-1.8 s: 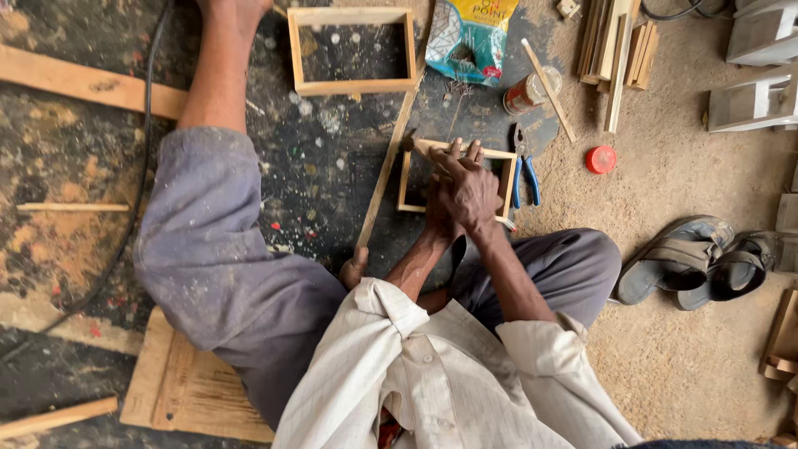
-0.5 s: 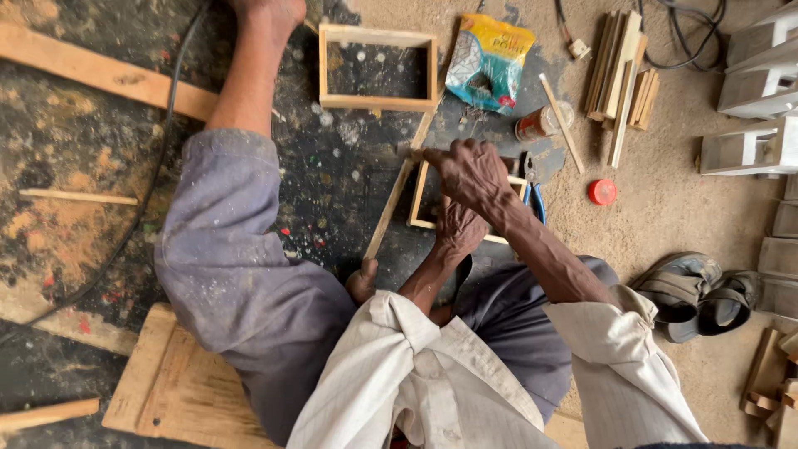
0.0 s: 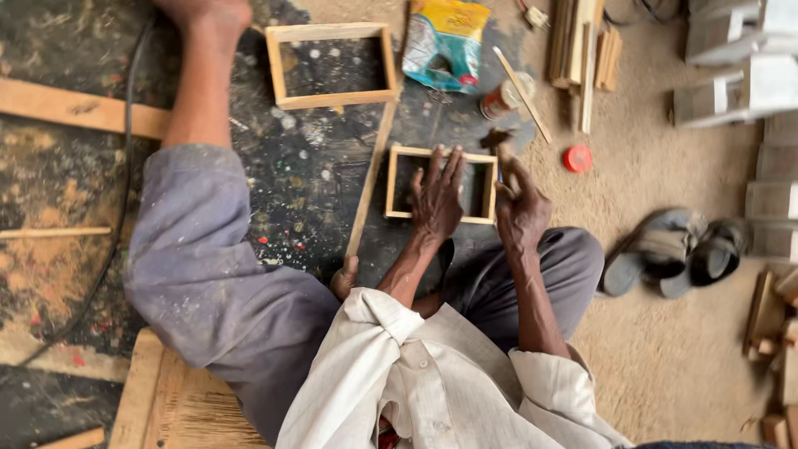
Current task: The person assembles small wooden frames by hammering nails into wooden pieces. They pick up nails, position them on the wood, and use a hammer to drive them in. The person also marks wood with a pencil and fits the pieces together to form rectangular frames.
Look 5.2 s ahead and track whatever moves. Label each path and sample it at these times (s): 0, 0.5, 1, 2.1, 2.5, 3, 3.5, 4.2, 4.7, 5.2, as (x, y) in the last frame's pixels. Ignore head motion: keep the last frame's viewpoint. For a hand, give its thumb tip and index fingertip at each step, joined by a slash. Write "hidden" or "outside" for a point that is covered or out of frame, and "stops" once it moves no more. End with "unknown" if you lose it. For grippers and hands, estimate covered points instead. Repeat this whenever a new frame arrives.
hammer: (505, 165) (504, 177) (539, 180) (537, 193) stops
rectangular wooden frame: (441, 186) (432, 187) (433, 182) (435, 164) (438, 161) (442, 159) (427, 174) (329, 62) (333, 70) (334, 75)
left hand: (452, 192)/(462, 154) (448, 187)/(453, 155) (414, 182)/(429, 146) (380, 176)/(375, 163) (381, 164)/(379, 162) (385, 163)/(383, 162) (385, 181)/(377, 191) (275, 75)/(253, 60) (277, 86)/(274, 88) (274, 73)/(273, 81)
right hand: (500, 182)/(512, 158) (496, 204)/(506, 181) (523, 191)/(552, 173) (492, 184)/(493, 179) (497, 173)/(495, 178) (503, 173)/(499, 176) (483, 195)/(485, 197) (394, 88)/(403, 85) (395, 88)/(402, 80) (383, 60)/(394, 82)

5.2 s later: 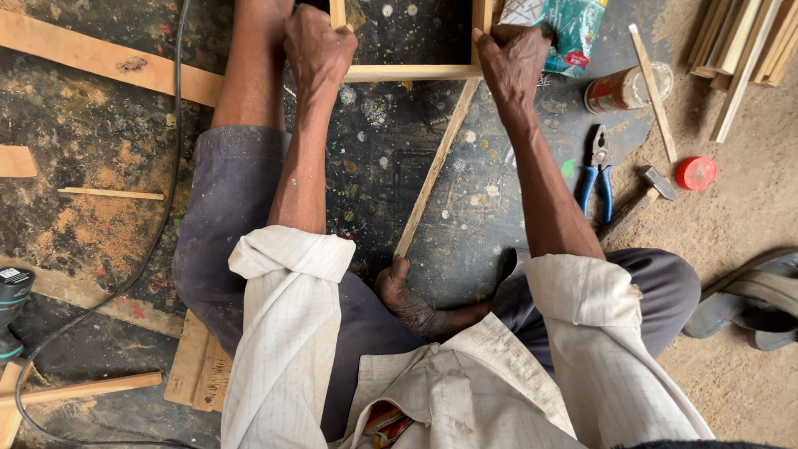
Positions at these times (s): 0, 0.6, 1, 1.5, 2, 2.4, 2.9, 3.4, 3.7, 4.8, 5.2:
rectangular wooden frame: (410, 31) (408, 39) (408, 35) (409, 36) (416, 40) (410, 19) (404, 9) (386, 10) (390, 12) (410, 24) (409, 26)
left hand: (340, 22)/(339, 34) (348, 28)/(328, 8) (350, 32)/(325, 17) (356, 30)/(326, 10) (370, 25)/(339, 7) (358, 19)/outside (393, 64)/(413, 40) (369, 58)/(379, 48) (372, 64)/(383, 48) (360, 15)/(343, 17) (356, 22)/(354, 21)
right hand: (474, 15)/(482, 44) (481, 15)/(483, 35) (478, 19)/(482, 23) (480, 21)/(480, 32) (477, 22)/(482, 43) (479, 24)/(484, 25) (495, 247)/(483, 228) (485, 223)/(481, 199) (485, 215)/(485, 190) (500, 110)/(514, 83) (480, 37)/(475, 45)

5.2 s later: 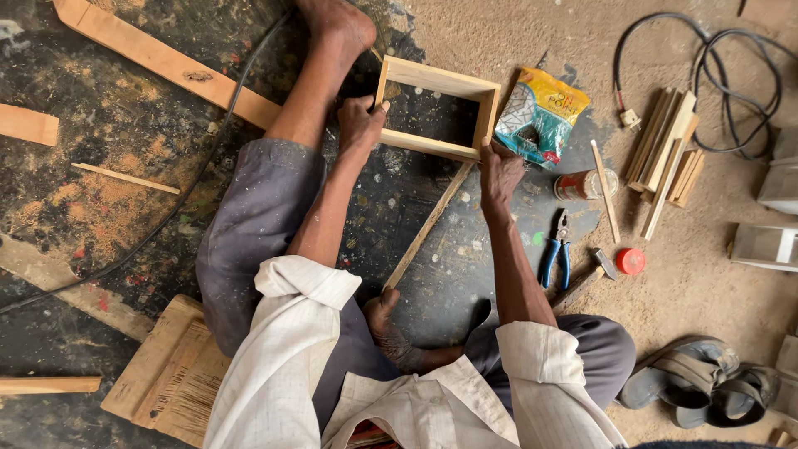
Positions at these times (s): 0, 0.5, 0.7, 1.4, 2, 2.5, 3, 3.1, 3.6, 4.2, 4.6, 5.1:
bunch of wooden strips: hidden hidden hidden hidden (674, 180) (678, 172) (680, 180) (679, 181) (675, 176) (686, 180) (669, 175) (716, 181)
left hand: (389, 96)/(386, 95) (368, 96)/(354, 82) (369, 118)/(366, 91) (429, 316)/(425, 298) (425, 315)/(420, 298) (429, 317)/(422, 299) (432, 320)/(427, 301) (432, 321)/(427, 301) (435, 323)/(432, 303) (437, 329)/(434, 308) (438, 331)/(437, 309) (445, 322)/(445, 300)
right hand: (485, 129)/(478, 134) (489, 163)/(485, 176) (491, 282)/(491, 271) (660, 208)/(673, 202) (672, 179)/(673, 178) (661, 179)/(661, 183) (692, 183)/(705, 172) (689, 178)/(698, 170) (652, 183)/(649, 185) (686, 177)/(688, 167) (650, 160)/(660, 139) (701, 182)/(751, 172)

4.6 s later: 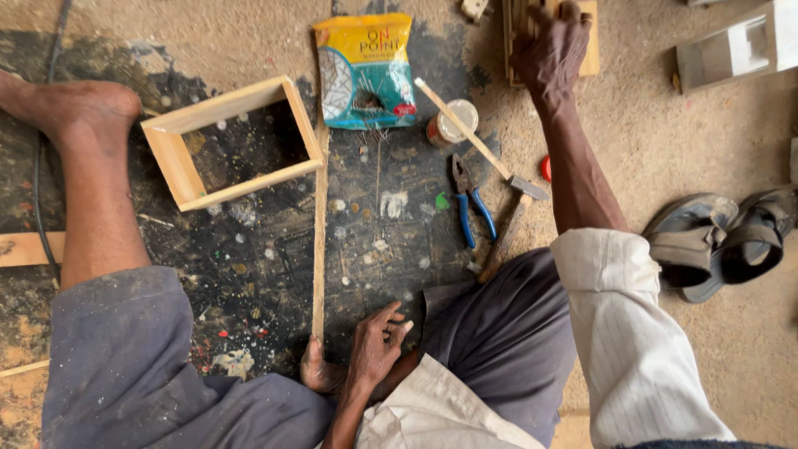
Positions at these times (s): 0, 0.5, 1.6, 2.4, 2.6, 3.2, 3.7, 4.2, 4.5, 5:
bunch of wooden strips: (561, 31) (605, 19) (366, 238) (372, 240) (373, 236) (376, 242) (368, 238) (372, 235) (377, 232) (371, 230)
pen with red end: (605, 316) (605, 316) (605, 316) (605, 316) (605, 316) (605, 316) (605, 316) (601, 308) (657, 345) (469, 238)
left hand: (407, 325)/(399, 301) (406, 315)/(399, 292) (355, 245)/(312, 206) (346, 247)/(326, 222) (358, 251)/(335, 210) (362, 252)/(354, 219) (351, 248)/(345, 215) (357, 244)/(350, 211) (362, 250)/(351, 210) (358, 245)/(344, 214)
right hand: (532, 26)/outside (588, 29)/outside (403, 259)/(394, 205) (416, 239)/(419, 203) (421, 229)/(415, 206) (426, 238)/(420, 205) (598, 308)/(602, 285) (603, 307)/(600, 294) (653, 316)/(670, 293) (477, 205)/(474, 201)

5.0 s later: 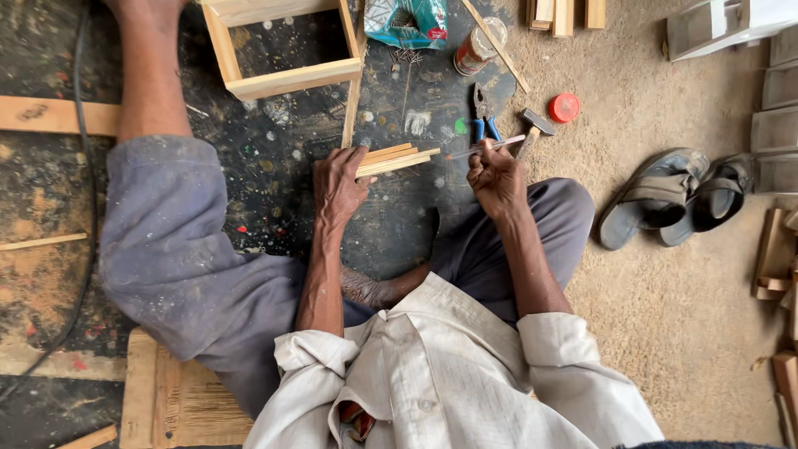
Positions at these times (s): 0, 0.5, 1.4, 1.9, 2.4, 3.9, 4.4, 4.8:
pen with red end: (490, 147) (477, 156) (519, 169) (700, 346) (496, 206) (449, 171) (404, 167) (403, 166)
left hand: (371, 181)/(362, 148) (374, 184)/(367, 141) (391, 173)/(369, 122) (335, 177)/(323, 138) (302, 185)/(291, 153) (409, 174)/(408, 162) (375, 162)/(381, 152) (377, 161)/(384, 153)
right hand: (488, 147)/(486, 143) (474, 162)/(474, 157) (532, 151)/(528, 149) (663, 317)/(654, 314) (469, 205)/(475, 193) (427, 173)/(426, 163) (421, 186)/(414, 170) (424, 185)/(413, 169)

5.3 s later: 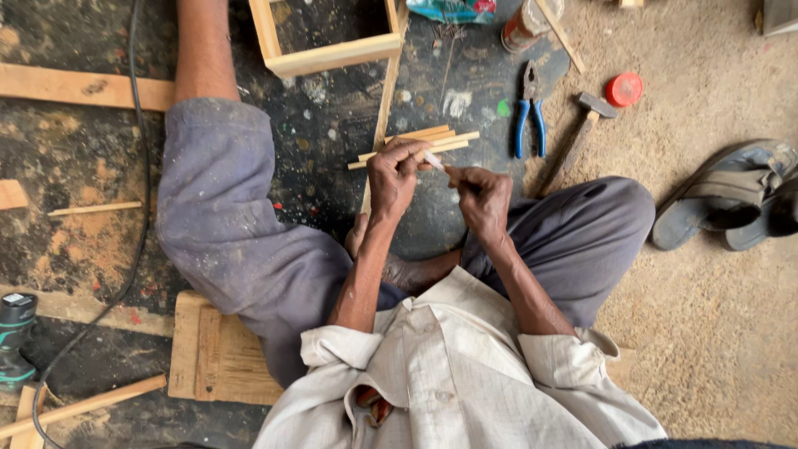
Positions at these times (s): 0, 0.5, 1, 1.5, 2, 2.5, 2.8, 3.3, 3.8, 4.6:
pen with red end: (440, 166) (490, 122) (482, 122) (524, 115) (529, 135) (481, 157) (471, 164) (466, 165) (480, 160) (476, 156)
left hand: (421, 152)/(432, 143) (382, 169)/(345, 120) (376, 171)/(342, 131) (384, 165)/(357, 122) (413, 165)/(406, 113) (411, 160)/(412, 128) stops
right hand: (456, 176)/(447, 169) (488, 140)/(491, 137) (485, 132)/(484, 137) (512, 134)/(515, 127) (509, 143)/(508, 142) (458, 154)/(463, 153) (443, 159)/(443, 155) (443, 162)/(437, 153) (459, 156)/(452, 148) (455, 154)/(446, 145)

